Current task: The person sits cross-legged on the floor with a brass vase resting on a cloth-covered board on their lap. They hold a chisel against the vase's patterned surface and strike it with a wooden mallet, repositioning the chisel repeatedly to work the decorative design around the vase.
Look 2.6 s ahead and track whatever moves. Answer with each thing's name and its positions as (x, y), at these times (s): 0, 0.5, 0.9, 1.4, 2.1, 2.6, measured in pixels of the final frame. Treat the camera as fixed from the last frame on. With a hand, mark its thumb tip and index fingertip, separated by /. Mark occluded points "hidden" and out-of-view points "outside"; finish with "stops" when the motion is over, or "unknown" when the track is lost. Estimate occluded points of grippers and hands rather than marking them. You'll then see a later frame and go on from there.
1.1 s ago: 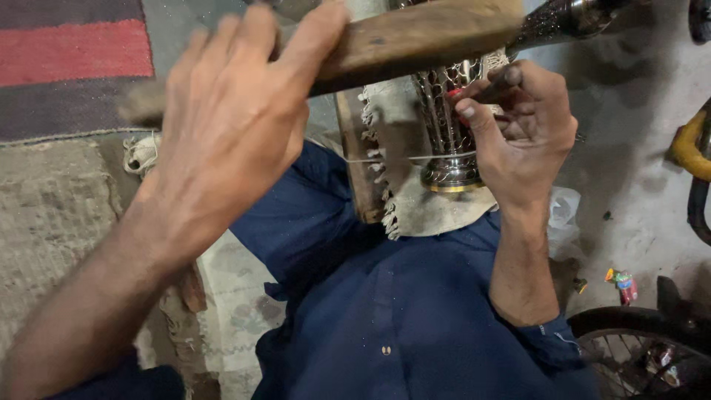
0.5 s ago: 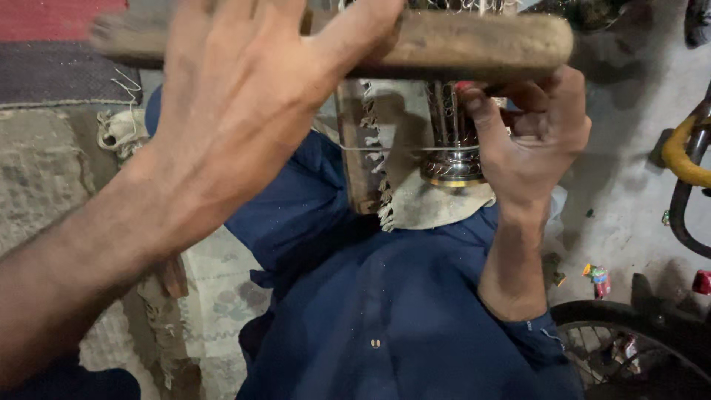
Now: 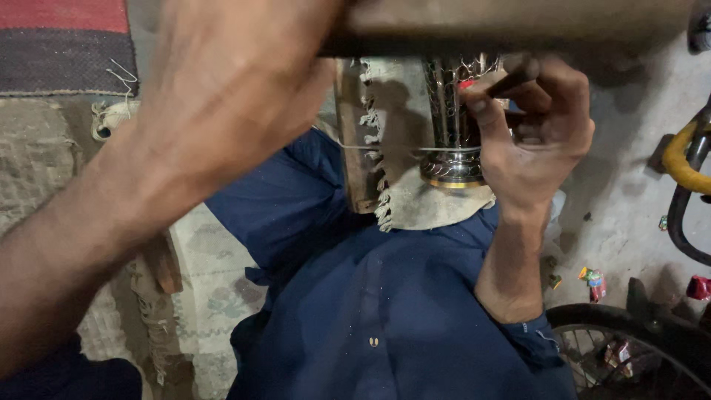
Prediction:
wooden mallet stick: (411, 27) (383, 21) (407, 12) (365, 9) outside outside
small metal chisel: (505, 82) (501, 85) (524, 74) (512, 81) stops
left hand: (322, 34)/outside (324, 50)/(329, 13) (327, 39)/outside (311, 14)/outside (349, 1)/outside (350, 12)/outside
right hand: (481, 85)/(518, 71) (480, 92)/(515, 76) (492, 80)/(541, 66) (499, 81)/(544, 57) (487, 88)/(536, 54) (483, 89)/(523, 69)

